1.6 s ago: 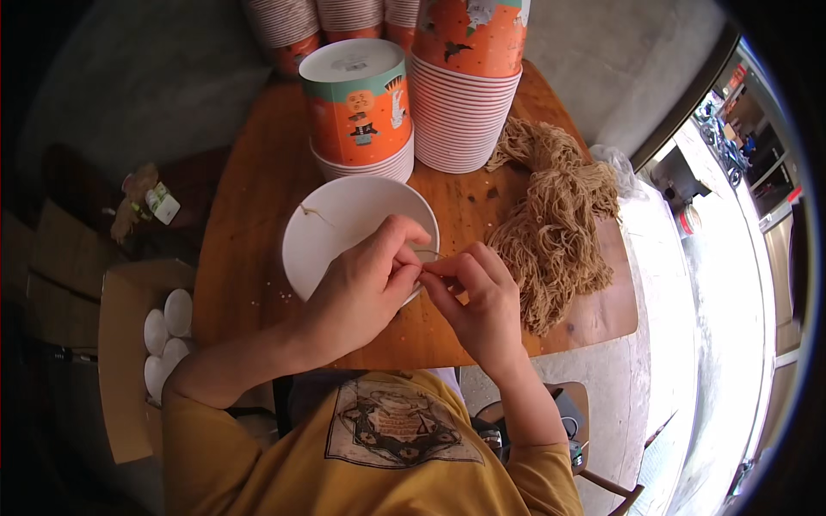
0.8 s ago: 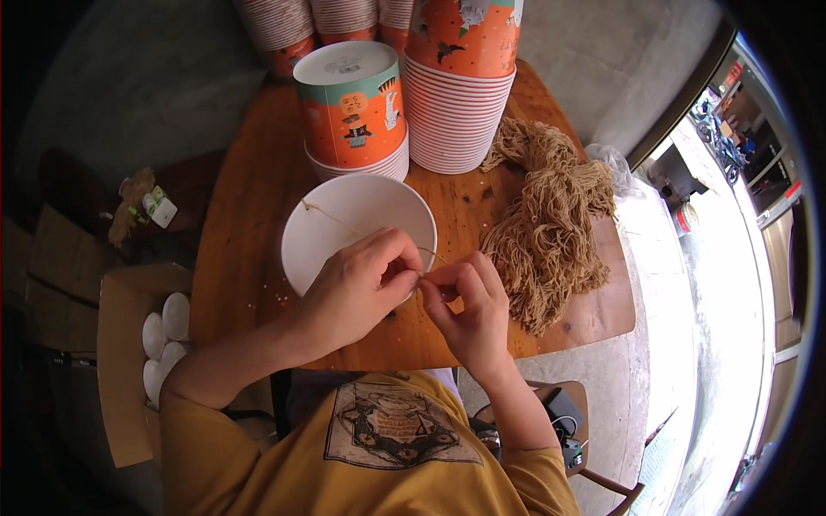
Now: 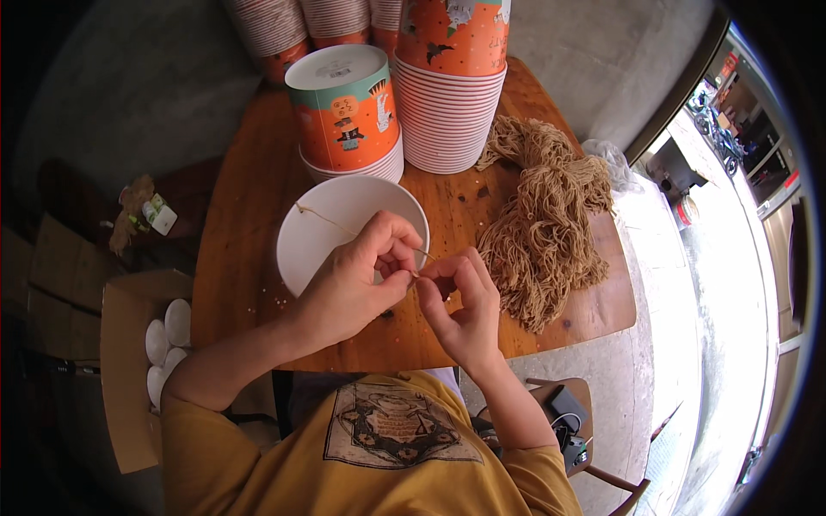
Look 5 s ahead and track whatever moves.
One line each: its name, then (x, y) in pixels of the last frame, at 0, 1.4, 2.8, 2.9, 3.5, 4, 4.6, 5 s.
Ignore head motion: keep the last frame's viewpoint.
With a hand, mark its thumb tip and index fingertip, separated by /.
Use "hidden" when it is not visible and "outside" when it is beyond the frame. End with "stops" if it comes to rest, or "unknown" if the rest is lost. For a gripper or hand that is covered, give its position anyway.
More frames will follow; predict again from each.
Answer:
orange and green paper bucket: (348, 237) (354, 234) (358, 235) (358, 235) (360, 233) (388, 252) (386, 247) (384, 246)
piece of tan twine: (418, 250) (417, 249) (421, 252) (420, 252) (407, 255) (369, 281) (375, 263) (372, 259)
left hand: (407, 276)/(410, 246) (406, 277)/(412, 236) (406, 273)/(403, 269) (406, 273)/(403, 269) (394, 292)/(388, 278) (343, 304)/(347, 298) (353, 299)/(343, 294) (354, 323)/(352, 315)
right hand: (420, 283)/(429, 278) (422, 288)/(428, 274) (417, 292)/(431, 276) (420, 290)/(432, 276) (436, 299)/(440, 286) (388, 263)/(391, 253) (392, 251)/(403, 248) (391, 246)/(397, 244)

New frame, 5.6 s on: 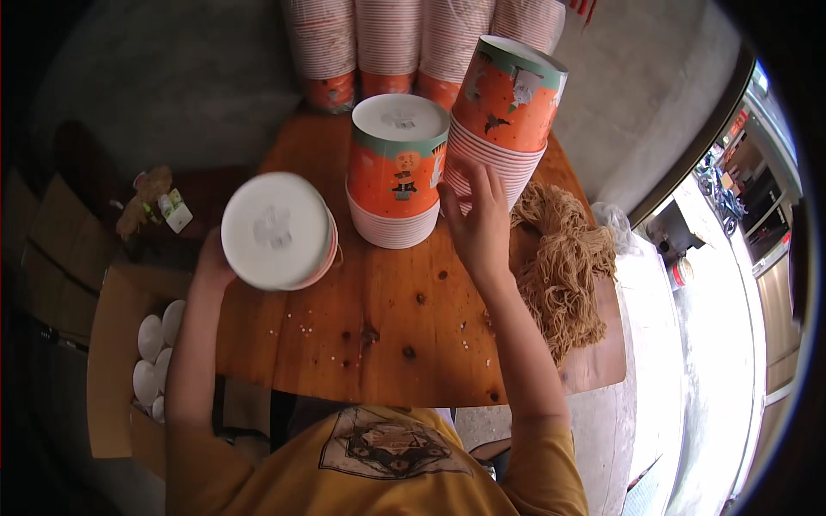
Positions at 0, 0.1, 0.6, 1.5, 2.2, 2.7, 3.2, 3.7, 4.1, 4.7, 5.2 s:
orange and green paper bucket: (280, 233) (286, 207) (295, 191) hidden (307, 187) stops
orange and green paper bucket: (396, 157) (396, 157) (392, 155) (418, 182) (406, 262) (407, 267) (407, 267) (407, 267) (407, 267) (407, 267) (394, 264)
piece of tan twine: (341, 255) (340, 236) hidden hidden hidden hidden hidden hidden hidden hidden hidden
piece of tan twine: hidden hidden hidden hidden hidden hidden hidden hidden (527, 318) (495, 340) (471, 330)
left hand: (239, 214)/(254, 208) (211, 222)/(221, 214) (256, 204)/(261, 198) (343, 200)/(328, 133) (414, 333)/(452, 295) (411, 344)/(447, 313) (436, 371)/(466, 355) (445, 377)/(471, 350) (440, 375)/(443, 373) (404, 378)/(393, 376) (428, 298)/(432, 273)
right hand: (444, 190)/(451, 161) (415, 166)/(424, 125) (423, 157)/(428, 134) (523, 257)/(541, 239) (521, 281)/(522, 276) (502, 295)/(502, 287) (489, 297)/(497, 284) (517, 297)/(518, 291) (463, 372)/(465, 362) (422, 376)/(419, 366) (471, 335)/(474, 331)

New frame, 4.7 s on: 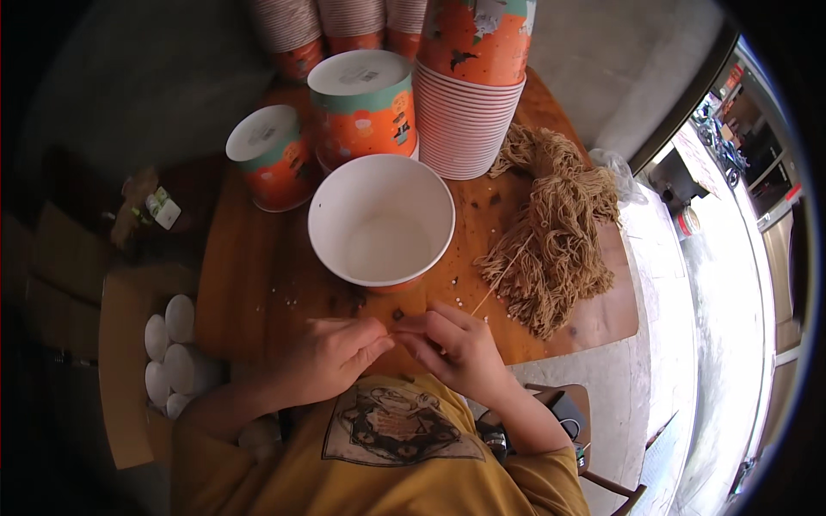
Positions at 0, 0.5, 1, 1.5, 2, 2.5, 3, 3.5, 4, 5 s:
orange and green paper bucket: (381, 222) (369, 219) (352, 232) (361, 235) (369, 235) (372, 232) (371, 231) (367, 232) (362, 239) (375, 239)
piece of tan twine: (488, 294) (461, 285) (468, 280) (477, 281) (474, 285) (480, 287) (478, 279) (480, 280) (480, 284) (434, 247)
left hand: (388, 343)/(377, 342) (408, 253)/(413, 226) (344, 252)/(355, 233) (355, 253)/(357, 249) (377, 257)/(377, 252) (383, 258)/(381, 253) (383, 261)/(385, 247) (390, 271)/(398, 253) (398, 271)/(408, 270) (421, 264)/(433, 243)
right hand: (409, 341)/(403, 329) (462, 291)/(464, 286) (398, 286)/(403, 278) (404, 288)/(411, 281) (393, 308)/(400, 303) (407, 287)/(409, 282) (407, 278)/(417, 278) (398, 279)/(415, 277) (406, 286)/(420, 281) (430, 261)/(425, 263)

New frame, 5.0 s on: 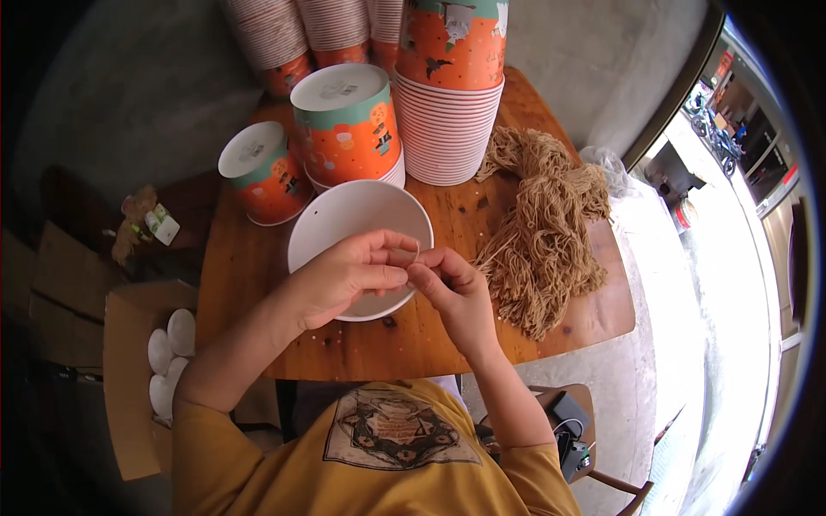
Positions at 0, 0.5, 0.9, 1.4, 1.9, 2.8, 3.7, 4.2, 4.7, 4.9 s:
orange and green paper bucket: (359, 248) (358, 250) (359, 249) (367, 247) (370, 248) (383, 245) (384, 242) stops
piece of tan twine: (417, 253) (422, 271) (427, 243) (444, 243) (445, 255) (435, 278) stops
left hand: (404, 270)/(417, 250) (427, 271)/(430, 271) (426, 269)/(428, 277) (425, 263)/(429, 267) (420, 273)/(427, 262) (428, 293)/(431, 282) (427, 280)/(426, 271) (429, 285)/(429, 276) (425, 282)/(422, 271) (429, 281)/(429, 262)
right hand: (413, 267)/(409, 269) (430, 247)/(420, 245) (457, 240)/(449, 237) (414, 293)/(427, 289) (457, 284)/(461, 265) (437, 285)/(445, 284) (441, 287)/(452, 279) (441, 285)/(452, 280) (435, 292)/(448, 288) (437, 291)/(449, 287)

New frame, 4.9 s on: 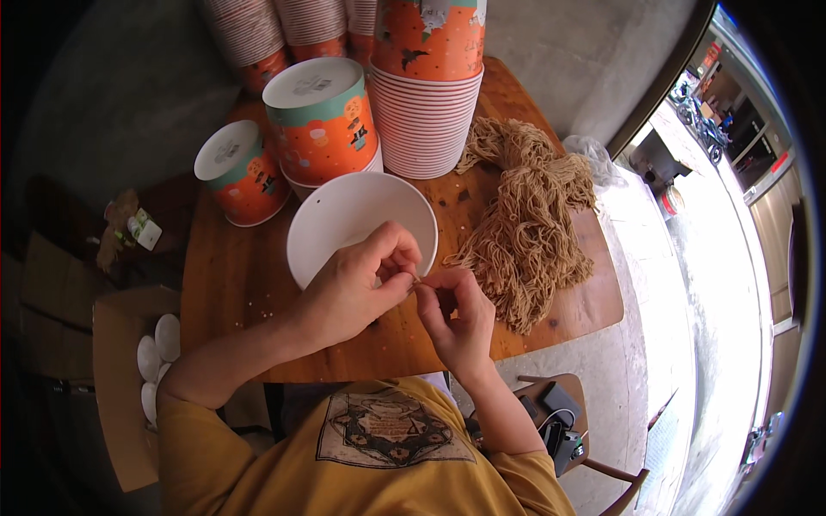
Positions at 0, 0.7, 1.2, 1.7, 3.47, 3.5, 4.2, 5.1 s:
left hand: (410, 279)/(408, 260) (411, 282)/(425, 246) (411, 278)/(423, 249) (411, 282)/(425, 251) (419, 285)/(424, 263) stops

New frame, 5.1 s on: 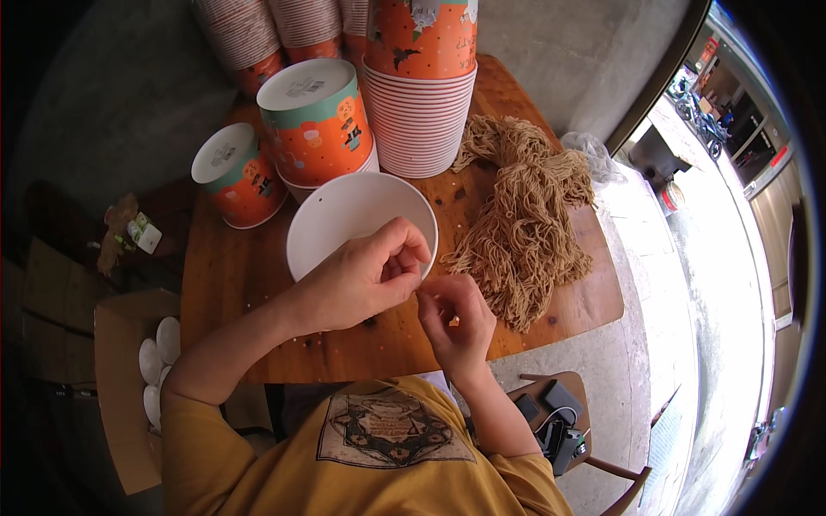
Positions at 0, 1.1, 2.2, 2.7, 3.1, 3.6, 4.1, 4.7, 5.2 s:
orange and green paper bucket: (361, 237) (358, 238) (360, 238) (363, 236) (363, 237) (379, 239) (389, 260) (394, 254) (390, 245)
piece of tan twine: (418, 289) (409, 284) (419, 285) (421, 289) (411, 293) (402, 297) (358, 273) (364, 264) (368, 262)
left hand: (417, 279)/(416, 261) (393, 273)/(395, 269) (409, 280)/(398, 275) (401, 275)/(395, 270) (405, 283)/(397, 273) (353, 309)/(358, 298) (346, 287)/(342, 276) (328, 282)/(325, 275) (342, 307)/(348, 295)
right hand: (418, 294)/(431, 289) (418, 294)/(427, 290) (419, 298)/(432, 292) (419, 304)/(431, 294) (411, 301)/(422, 292) (436, 280)/(438, 272) (370, 264)/(379, 254) (389, 244)/(399, 240) (389, 240)/(398, 238)

